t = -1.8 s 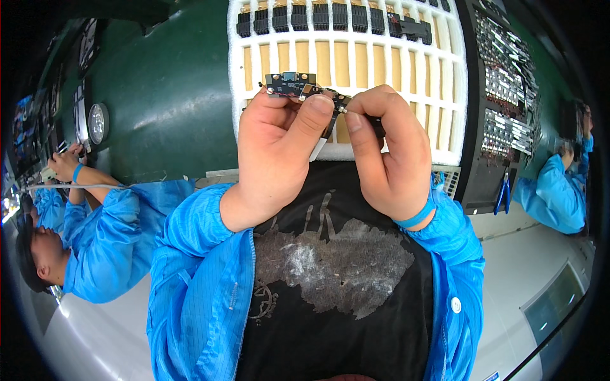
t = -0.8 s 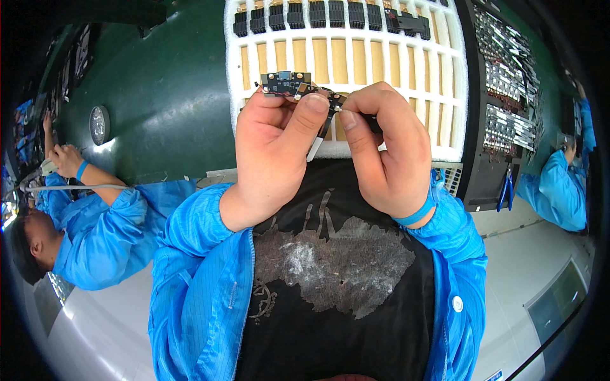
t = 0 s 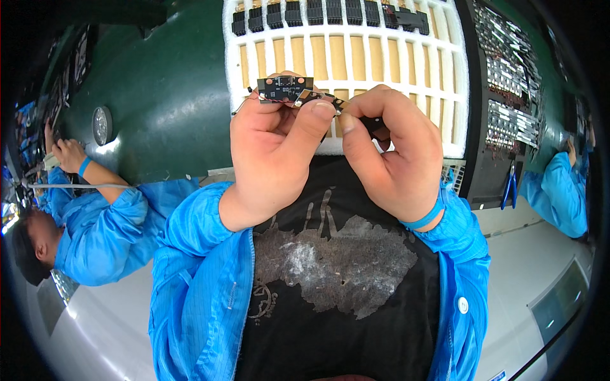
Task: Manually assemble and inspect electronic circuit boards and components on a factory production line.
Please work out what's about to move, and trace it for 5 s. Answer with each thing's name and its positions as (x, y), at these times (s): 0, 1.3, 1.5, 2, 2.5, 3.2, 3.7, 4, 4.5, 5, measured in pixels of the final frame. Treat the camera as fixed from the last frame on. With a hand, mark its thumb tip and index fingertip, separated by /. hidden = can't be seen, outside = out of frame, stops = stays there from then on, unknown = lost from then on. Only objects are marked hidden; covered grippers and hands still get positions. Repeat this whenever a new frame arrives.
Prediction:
small circuit board with ribbon cable: (322, 101) (212, 32) outside hidden hidden hidden hidden hidden hidden hidden
small circuit board with ribbon cable: (284, 90) (289, 75) (282, 75) (270, 85) (234, 55) (194, 80) (225, 73) (239, 69) (285, 78) (295, 82)
small black speaker module: (376, 128) (373, 111) (377, 106) (389, 92) (405, 72) hidden hidden hidden hidden hidden
small black speaker module: (420, 22) (420, 22) (420, 22) (420, 22) (420, 22) (420, 22) (420, 22) (417, 21) (410, 20) (445, 31)
left hand: (322, 105)/(324, 91) (321, 93)/(321, 89) (319, 94)/(311, 85) (259, 81)/(311, 103) (225, 52)/(268, 55) (182, 80)/(212, 65) (213, 72)/(234, 61) (227, 70)/(252, 62) (280, 79)/(292, 69) (292, 83)/(302, 76)
right hand: (350, 124)/(355, 117) (346, 105)/(350, 103) (351, 106)/(355, 97) (341, 109)/(352, 103) (384, 33)/(379, 48) unknown

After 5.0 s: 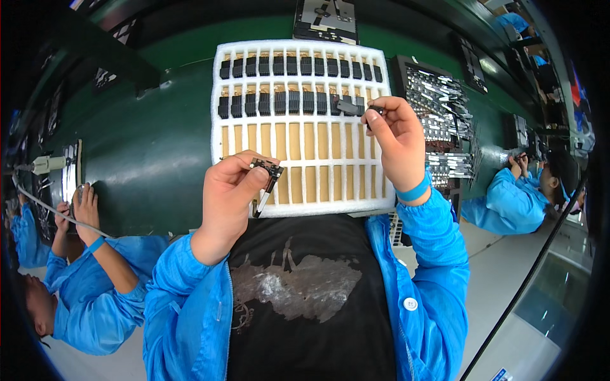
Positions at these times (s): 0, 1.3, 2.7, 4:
small circuit board with ribbon cable: (267, 169) (290, 160) (290, 164) (291, 175)
small black speaker module: (374, 113) (329, 164) hidden (306, 193)
left hand: (265, 170)/(271, 164) (290, 165)/(278, 157) (294, 168)/(282, 160) (295, 181)/(288, 176)
right hand: (370, 115)/(371, 105) (313, 168)/(315, 159) (314, 171)/(316, 167) (315, 187)/(318, 184)

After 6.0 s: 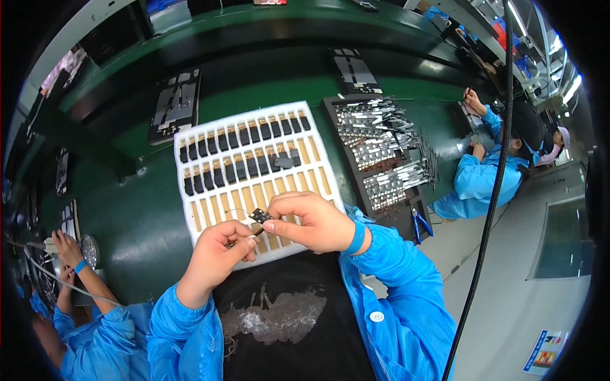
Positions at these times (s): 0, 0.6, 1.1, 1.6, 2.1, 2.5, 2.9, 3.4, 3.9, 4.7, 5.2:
small circuit board with ribbon cable: (260, 217) (331, 118) (348, 50) (344, 75) stops
blue-handled cutting pliers: (419, 223) (419, 223) (419, 223) (419, 223) (419, 223) (419, 223) (419, 223) (415, 222) (414, 224) (411, 226) (407, 227)
panel of circuit boards with ribbon cables: hidden hidden hidden hidden hidden hidden hidden hidden hidden (396, 173) (406, 188)
left hand: (253, 242)/(253, 241) (215, 223)/(221, 220) (215, 234)/(215, 227) (214, 239)/(214, 232) (216, 228)/(217, 227) (333, 231)/(336, 220) (374, 196)/(375, 180) (381, 191)/(375, 182) (394, 182)/(388, 187) (395, 179)/(381, 179) (402, 203)/(399, 198)
right hand: (271, 228)/(279, 228) (315, 131)/(309, 142) (351, 46)/(344, 50) (342, 52)/(342, 59) (537, 203)/(504, 173) (466, 262)/(466, 252) (413, 234)/(430, 218) (409, 232)/(416, 224) (410, 235)/(412, 225) (403, 229)/(402, 221) (397, 231)/(392, 223)

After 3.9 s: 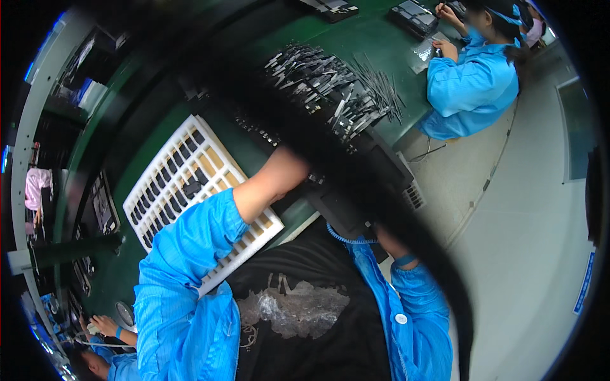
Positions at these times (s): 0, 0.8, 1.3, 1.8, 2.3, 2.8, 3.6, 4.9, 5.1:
blue-handled cutting pliers: (378, 182) (370, 190) (360, 195) (362, 197) (365, 198) (364, 199) (364, 204) (413, 199) (402, 199)
panel of circuit boards with ribbon cables: hidden (319, 134) (338, 147) (347, 144) (343, 145) (344, 148) (351, 154) (430, 140) (411, 139)
left hand: (323, 145)/(318, 155) (322, 142)/(304, 151) (339, 169)/(337, 163) (344, 174)/(340, 170) (343, 177)/(340, 171) (346, 177)/(346, 175) (351, 183)/(354, 182) (344, 214)/(336, 202) (341, 208)/(333, 194)
right hand: (373, 200)/(374, 186) (364, 194)/(363, 183) (352, 203)/(346, 192) (357, 204)/(357, 190) (360, 203)/(365, 183) (362, 205)/(364, 189) (359, 216)/(350, 210) (403, 206)/(396, 193) (394, 206)/(386, 194)

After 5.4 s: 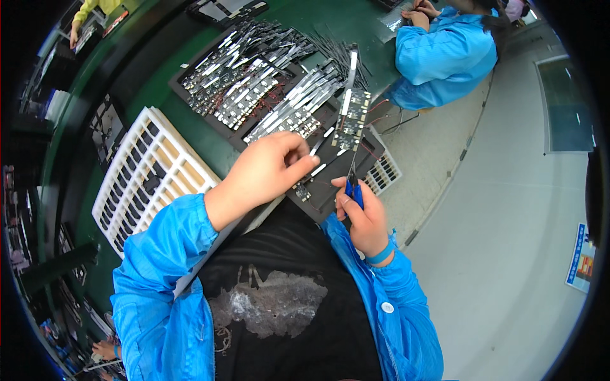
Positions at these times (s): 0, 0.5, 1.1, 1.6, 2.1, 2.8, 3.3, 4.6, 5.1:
blue-handled cutting pliers: (353, 189) (342, 195) (343, 184) (342, 182) (344, 183) (343, 187) (345, 194) (432, 183) (404, 175)
panel of circuit boards with ribbon cables: (351, 120) (319, 127) (324, 139) (321, 138) (324, 139) (327, 139) (344, 125) (474, 149) (438, 129)
circuit board section with ribbon cables: hidden hidden hidden hidden hidden hidden (332, 166) (340, 181) (326, 179)
left hand: (310, 165)/(298, 160) (322, 150)/(320, 147) (321, 161)/(319, 159) (318, 159)/(314, 158) (325, 160)/(307, 166) (331, 159)/(328, 163) (338, 165)/(341, 166) (340, 191)/(335, 181) (328, 186)/(313, 180)
right hand: (345, 197)/(336, 185) (336, 200)/(335, 182) (339, 191)/(341, 165) (339, 190)/(344, 157) (342, 190)/(342, 161) (340, 197)/(332, 185) (341, 207)/(323, 194) (420, 187)/(421, 163) (396, 183)/(392, 157)

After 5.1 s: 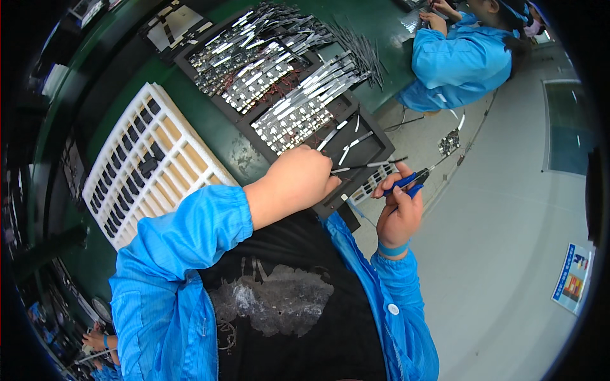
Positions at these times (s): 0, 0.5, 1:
blue-handled cutting pliers: (409, 183) (356, 191) (352, 185)
panel of circuit boards with ribbon cables: (449, 143) (356, 135) (340, 150)
left hand: (330, 184)/(315, 176) (350, 143)/(338, 151) (344, 156)/(341, 154)
right hand: (399, 190)/(398, 163) (351, 198)/(344, 174) (347, 192)/(345, 168)

